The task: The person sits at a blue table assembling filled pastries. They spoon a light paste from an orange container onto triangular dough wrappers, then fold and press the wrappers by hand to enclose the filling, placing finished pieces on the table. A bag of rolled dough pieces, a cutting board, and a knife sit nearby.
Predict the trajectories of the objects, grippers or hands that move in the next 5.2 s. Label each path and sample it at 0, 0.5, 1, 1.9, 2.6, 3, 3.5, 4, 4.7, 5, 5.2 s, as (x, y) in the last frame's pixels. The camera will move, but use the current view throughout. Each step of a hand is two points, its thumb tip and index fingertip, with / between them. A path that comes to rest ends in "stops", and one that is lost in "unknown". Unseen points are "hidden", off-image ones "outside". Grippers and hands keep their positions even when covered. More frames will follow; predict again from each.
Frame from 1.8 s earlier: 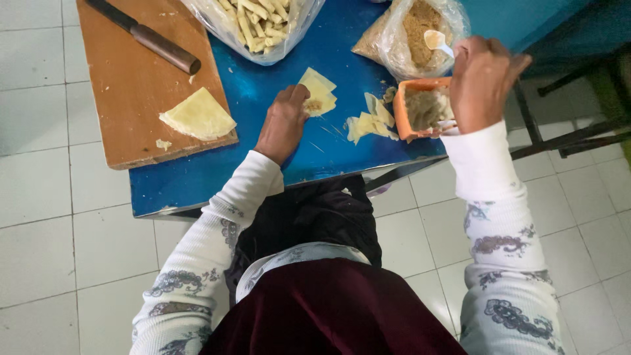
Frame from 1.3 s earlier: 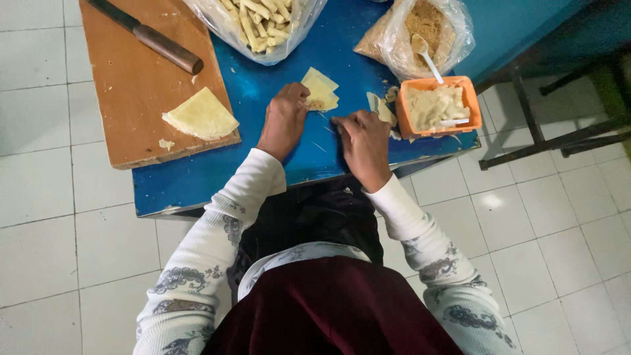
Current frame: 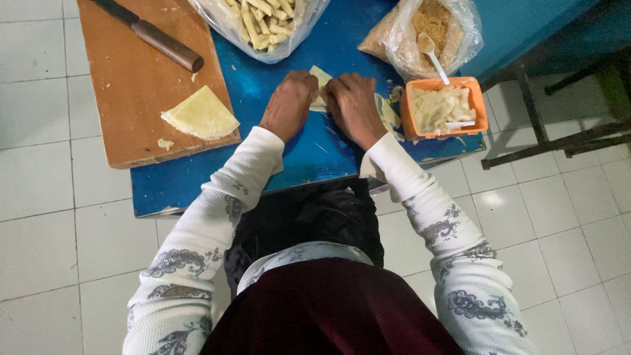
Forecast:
thin yellow dough wrapper: (319, 96) (320, 93) (320, 93) (320, 92) (317, 90) (323, 82) (324, 84) (334, 104) (328, 110) (331, 112) (329, 116)
left hand: (309, 94)/(314, 92) (309, 95)/(311, 96) (317, 101)/(312, 97) (314, 89)/(312, 92) (310, 95)/(308, 82) (310, 102)/(313, 83) (312, 102)/(309, 85) (329, 106)/(333, 92) (323, 107)/(322, 107) (324, 111)/(320, 110) (325, 119)/(327, 108)
right hand: (326, 95)/(328, 94) (323, 101)/(325, 98) (325, 102)/(327, 97) (331, 103)/(327, 94) (334, 104)/(327, 81) (344, 85)/(321, 59) (332, 82)/(328, 77) (345, 98)/(341, 96) (335, 115)/(344, 106) (334, 122)/(339, 104) (337, 121)/(339, 109)

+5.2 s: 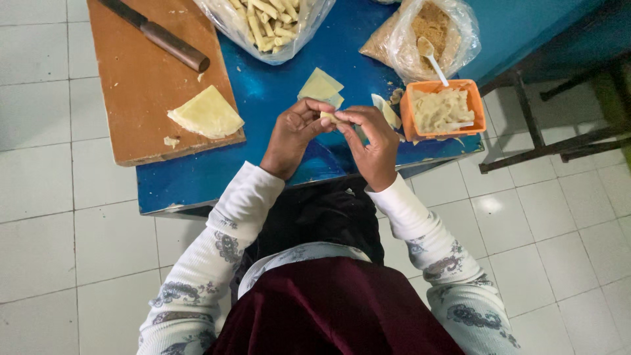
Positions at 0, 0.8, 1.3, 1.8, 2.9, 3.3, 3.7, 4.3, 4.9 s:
thin yellow dough wrapper: (330, 117) (348, 138) (349, 145) (349, 148) hidden hidden hidden hidden hidden
thin yellow dough wrapper: (320, 85) (320, 85) (320, 85) (320, 85) (318, 88) (321, 87) (333, 84) (308, 135) (310, 136)
thin yellow dough wrapper: (333, 101) (333, 101) (333, 101) (333, 101) (333, 101) (333, 101) (342, 100) (317, 152) (315, 157)
left hand: (327, 121)/(329, 109) (343, 142)/(343, 135) (346, 150)/(344, 140) (347, 154)/(347, 144) (307, 104)/(296, 87) (308, 94)/(296, 83) (326, 75)/(321, 67) (295, 141)/(287, 121) (289, 154)/(273, 119)
right hand: (339, 123)/(341, 111) (434, 148)/(433, 133) (377, 160)/(362, 141) (369, 165)/(364, 152) (347, 96)/(324, 78) (350, 95)/(347, 90) (436, 78)/(449, 68) (445, 67)/(442, 65) (457, 72)/(455, 66)

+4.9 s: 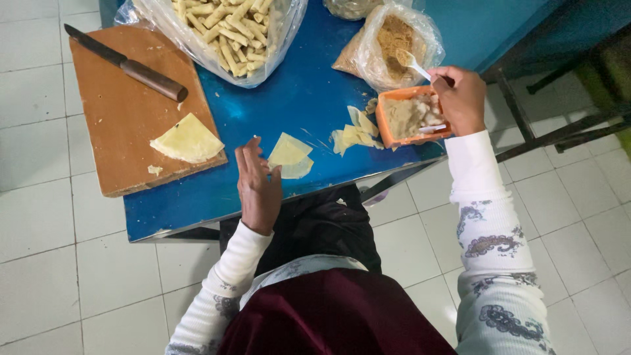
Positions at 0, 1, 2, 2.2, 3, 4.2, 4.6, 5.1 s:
white plastic spoon: (414, 65) (307, 163) (396, 72) stops
left hand: (278, 170)/(258, 138) (274, 166)/(262, 138) (277, 169)/(269, 140) (279, 167)/(270, 141) (297, 174)/(286, 144) (297, 163)/(290, 161) (292, 152)/(290, 153) (293, 150)/(290, 153)
right hand: (434, 77)/(432, 71) (336, 169)/(325, 162) (368, 105)/(363, 98) (322, 162)/(325, 152) (314, 176)/(308, 163) (303, 165)/(304, 158) (301, 161)/(303, 156) (302, 159)/(304, 153)

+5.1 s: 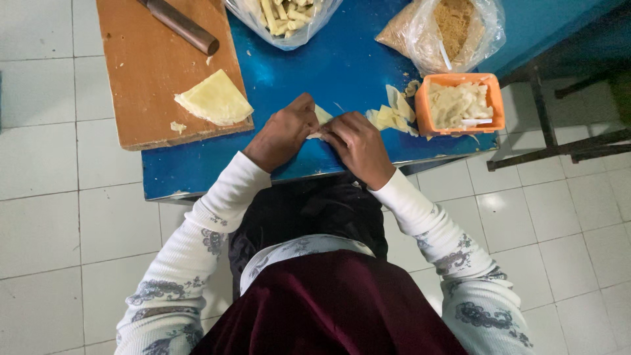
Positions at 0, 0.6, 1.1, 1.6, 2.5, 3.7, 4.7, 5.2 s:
thin yellow dough wrapper: (319, 123) (318, 121) (319, 122) (318, 121) (319, 119) (316, 116) (312, 117) (302, 117)
left hand: (316, 124)/(312, 127) (318, 135)/(309, 120) (317, 134)/(315, 125) (312, 127)/(309, 127) (309, 137)/(311, 131) (312, 157)/(316, 139) (308, 118)/(304, 104) (295, 123)/(295, 114)
right hand: (324, 135)/(327, 129) (325, 132)/(324, 127) (325, 131)/(326, 128) (325, 130)/(325, 124) (326, 130)/(326, 124) (325, 115)/(323, 112) (319, 104)/(313, 113) (308, 119)/(306, 106)

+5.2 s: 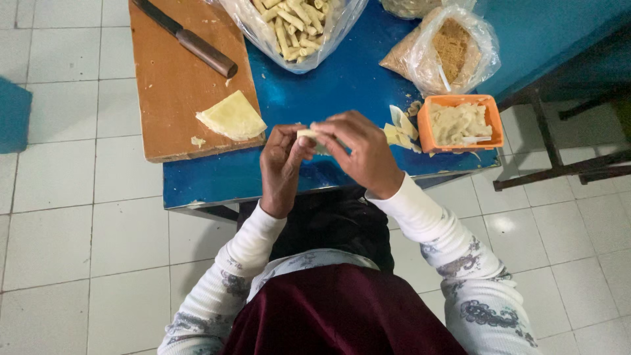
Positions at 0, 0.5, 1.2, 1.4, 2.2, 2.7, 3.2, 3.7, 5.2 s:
white plastic spoon: (442, 73) (439, 70) (437, 68) (447, 65) (450, 79) (449, 82) (385, 114) (338, 154) (458, 69)
thin yellow dough wrapper: (321, 149) (321, 149) (349, 127) (347, 140) (323, 153) stops
left hand: (305, 139)/(304, 132) (312, 144)/(305, 140) (343, 120)/(336, 111) (333, 136)/(327, 122) (301, 159)/(297, 135) (301, 159)/(296, 135) (304, 161)/(297, 134) (308, 157)/(300, 133) (315, 157)/(316, 149)
right hand: (317, 135)/(315, 124) outside/(405, 0) (442, 70)/(448, 71) (460, 71)/(459, 74) (465, 87)/(467, 86) (466, 89)/(467, 88) (405, 126)/(402, 123) (358, 161)/(357, 158) (331, 170)/(337, 152)

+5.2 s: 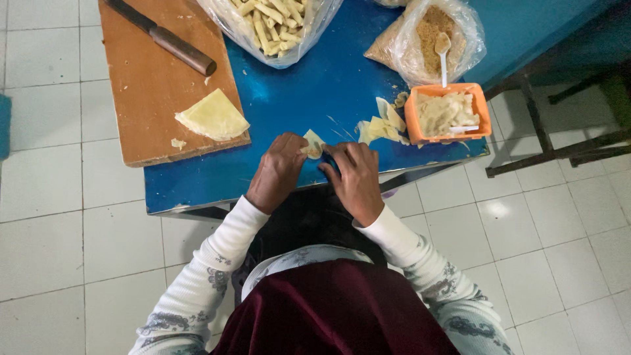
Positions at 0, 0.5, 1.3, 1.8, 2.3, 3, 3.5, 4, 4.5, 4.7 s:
thin yellow dough wrapper: (314, 145) (314, 144) (314, 142) (313, 139) (310, 133) (309, 128) (289, 6) hidden hidden hidden
stack of triangular dough wrappers: (213, 116) (213, 116) (213, 116) (213, 116) (213, 116) (213, 116) (219, 115) (339, 134) (314, 129) (303, 123)
left hand: (304, 153)/(305, 144) (308, 150)/(307, 150) (312, 150)/(307, 144) (308, 148)/(306, 142) (302, 132)/(305, 124) (210, 121)/(188, 108) (215, 116)/(194, 103) (279, 139)/(269, 144) (299, 125)/(318, 119) (288, 127)/(310, 122)
right hand: (321, 166)/(326, 147) (320, 148)/(322, 144) (317, 152)/(319, 146) (322, 146)/(323, 139) (329, 145)/(318, 126) (318, 128)/(308, 128) (321, 18)/outside (344, 130)/(351, 110) (323, 124)/(327, 91) (309, 142)/(311, 125)

